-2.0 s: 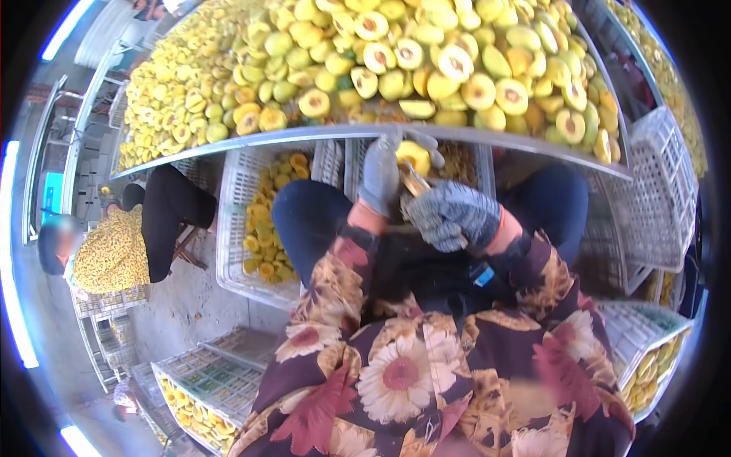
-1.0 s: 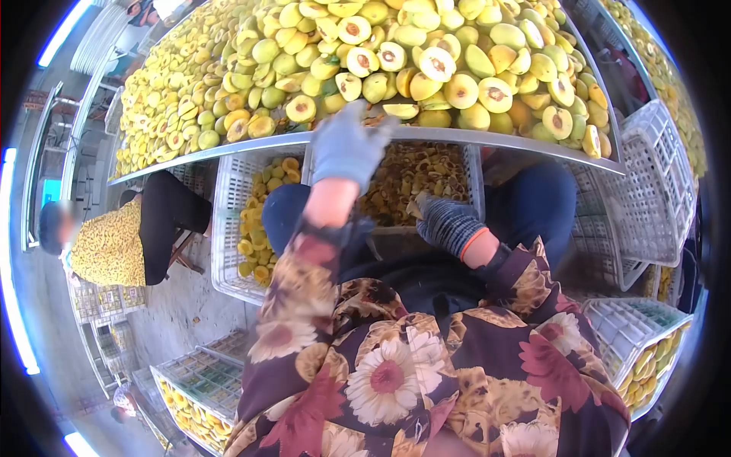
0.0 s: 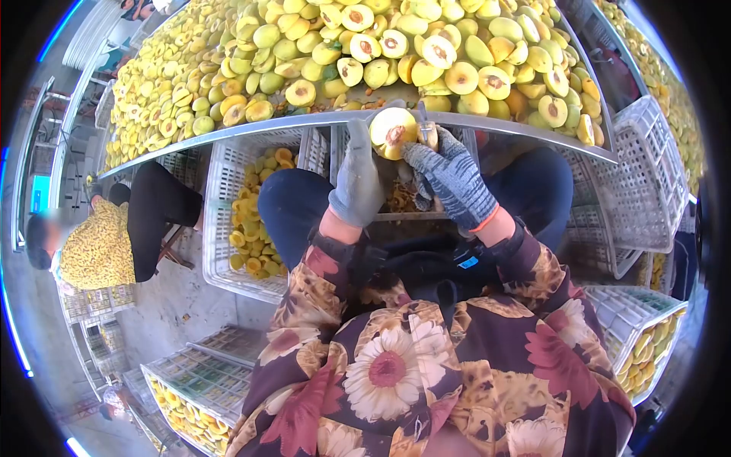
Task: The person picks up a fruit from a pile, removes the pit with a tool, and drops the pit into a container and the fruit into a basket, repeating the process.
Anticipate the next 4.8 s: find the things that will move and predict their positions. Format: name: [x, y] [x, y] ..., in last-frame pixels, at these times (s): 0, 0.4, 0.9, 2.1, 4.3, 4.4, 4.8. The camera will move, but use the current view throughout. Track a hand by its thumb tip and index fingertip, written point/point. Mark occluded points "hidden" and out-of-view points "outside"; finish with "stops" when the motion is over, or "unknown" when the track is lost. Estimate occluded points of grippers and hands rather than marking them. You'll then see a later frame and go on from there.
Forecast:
wooden-handled pitting tool: [426, 129] [404, 154] [406, 160] [400, 163] [400, 181] [410, 174] [414, 187]
yellow peach half: [393, 133] [381, 142] [382, 147] [382, 151] [290, 134] [242, 158] hidden
left hand: [393, 133]/[400, 111] [406, 153]/[386, 121] [408, 141]/[399, 125] [348, 125]/[389, 128] [257, 119]/[277, 109] [227, 145]/[232, 138] [367, 100]/[359, 60]
right hand: [409, 145]/[409, 142] [404, 171]/[414, 154] [405, 180]/[410, 150] [396, 184]/[399, 156] [405, 197]/[404, 177] [419, 196]/[418, 178] [421, 199]/[422, 186]

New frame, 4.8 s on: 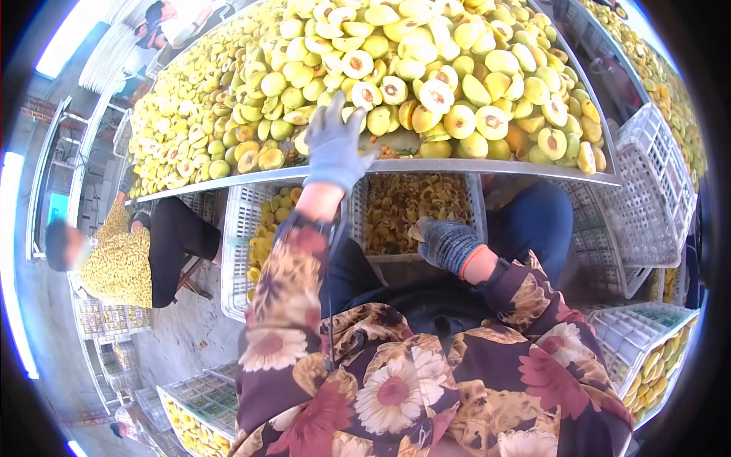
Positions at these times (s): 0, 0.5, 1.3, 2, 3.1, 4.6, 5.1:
wooden-handled pitting tool: [417, 232] [432, 227] [397, 204] [395, 213] [388, 220] [439, 222] [425, 161]
yellow peach half: [353, 117] [359, 140] [373, 201] [377, 203] [386, 200] hidden hidden
yellow peach half: [365, 95] [365, 95] [365, 95] [365, 95] [365, 95] hidden [400, 192]
left hand: [369, 152]/[358, 113] [385, 138]/[380, 98] [373, 194]/[376, 173] [338, 172]/[385, 178] [360, 162]/[397, 183] [376, 127]/[363, 103] [388, 172]/[409, 170]
right hand: [423, 244]/[425, 231] [433, 237]/[437, 223] [394, 221]/[400, 197] [394, 234]/[394, 220] [403, 236]/[386, 244] [437, 229]/[445, 221] [414, 184]/[423, 158]

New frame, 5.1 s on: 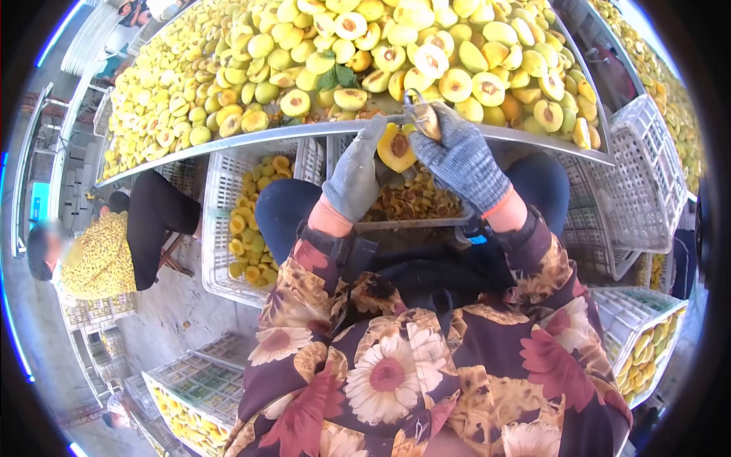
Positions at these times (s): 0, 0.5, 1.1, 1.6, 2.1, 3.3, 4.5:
wooden-handled pitting tool: [424, 117] [406, 190] [408, 165] [406, 174] [405, 184] hidden [438, 113]
yellow peach half: [396, 146] [393, 160] [393, 155] [393, 159] [394, 165] [295, 159] hidden
yellow peach half: [389, 57] [389, 57] [389, 57] [389, 57] [389, 57] [389, 57] [378, 102]
left hand: [385, 124]/[406, 125] [367, 143]/[399, 141] [407, 153]/[400, 137] [372, 132]/[397, 139] [378, 125]/[407, 151] [292, 148]/[288, 134] [386, 105]/[383, 85]
right hand: [412, 139]/[422, 114] [407, 193]/[414, 173] [404, 184]/[413, 165] [401, 196]/[406, 186] [405, 217]/[402, 214] [430, 201]/[432, 189] [421, 131]/[435, 110]

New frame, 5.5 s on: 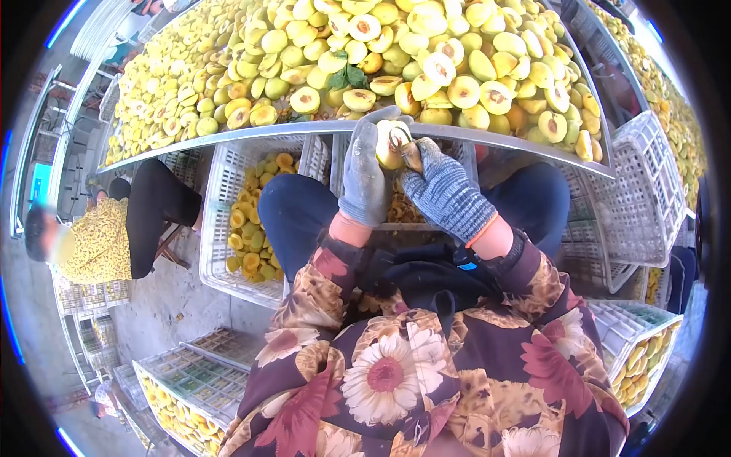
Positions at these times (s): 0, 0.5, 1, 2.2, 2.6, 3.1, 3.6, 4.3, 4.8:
wooden-handled pitting tool: [410, 154] [412, 167] [406, 180] [416, 192] [459, 185] [478, 121] [452, 143] [421, 160] [409, 168]
yellow peach half: [392, 143] [401, 145] [402, 157] hidden hidden hidden hidden hidden hidden
yellow peach half: [440, 69] [440, 69] [440, 69] [440, 69] [445, 63] [444, 123] [411, 133] [399, 143] [392, 147]
left hand: [371, 126]/[397, 114] [371, 115]/[405, 125] [395, 115]/[418, 146] [314, 109]/[297, 101] [449, 66]/[423, 53] [441, 120]/[432, 107] [406, 134]/[402, 116] [360, 112]/[413, 117] [358, 121]/[404, 121]
right hand: [403, 174]/[412, 154] [405, 185]/[409, 172] [393, 209]/[394, 203] [419, 205]/[426, 195] [454, 192]/[463, 186] [465, 131]/[463, 136] [436, 152]/[441, 151] [417, 173]/[425, 148] [409, 184]/[414, 162]

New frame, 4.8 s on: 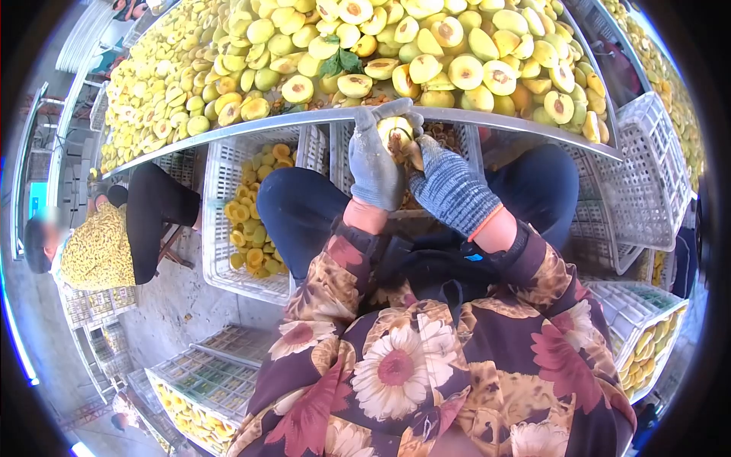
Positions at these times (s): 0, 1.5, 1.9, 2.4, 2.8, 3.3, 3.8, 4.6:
wooden-handled pitting tool: [412, 155] [412, 175] [411, 165] [441, 143] [438, 178] [454, 183] [454, 142] [440, 119]
yellow peach half: [395, 136] [403, 150] [397, 147] [386, 145] [246, 166] hidden hidden hidden
yellow peach half: [425, 69] [425, 69] [425, 69] [425, 69] [425, 69] [425, 66] [404, 99] [387, 129]
left hand: [356, 110]/[406, 107] [381, 105]/[421, 134] [371, 110]/[407, 125] [388, 124]/[395, 121] [238, 149]/[238, 144] [435, 76]/[403, 50] [374, 73]/[411, 74] [382, 122]/[397, 103]
right hand: [413, 173]/[418, 149] [413, 196]/[416, 185] [425, 177]/[427, 163] [432, 156]/[443, 128] [449, 191]/[452, 180] [455, 193]/[460, 175] [450, 155]/[459, 137] [423, 140]/[427, 126]

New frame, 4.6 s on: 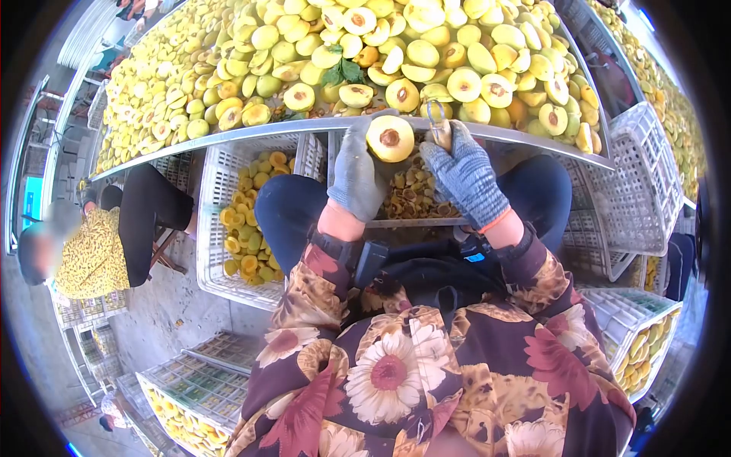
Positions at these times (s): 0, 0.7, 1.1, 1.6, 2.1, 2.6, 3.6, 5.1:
wooden-handled pitting tool: [440, 130] [410, 165] [407, 177] [408, 181] [409, 180] [410, 181] hidden [471, 103]
yellow peach half: [389, 138] [396, 147] [396, 150] [399, 156] [398, 154] [403, 151] [303, 173] hidden
yellow peach half: [402, 95] [402, 95] [402, 95] [402, 95] [402, 95] [402, 95] [402, 95] [435, 116]
left hand: [386, 131]/[400, 113] [369, 130]/[398, 123] [357, 129]/[401, 130] [369, 131]/[413, 140] [357, 125]/[412, 138] [370, 123]/[409, 134] [318, 166]/[300, 145] [427, 134]/[434, 100]
right hand: [423, 150]/[426, 136] [404, 183]/[413, 168] [409, 213]/[403, 205] [409, 209]/[402, 211] [405, 202]/[405, 200] [414, 200]/[417, 170] [444, 191]/[446, 183] [464, 109]/[461, 125]

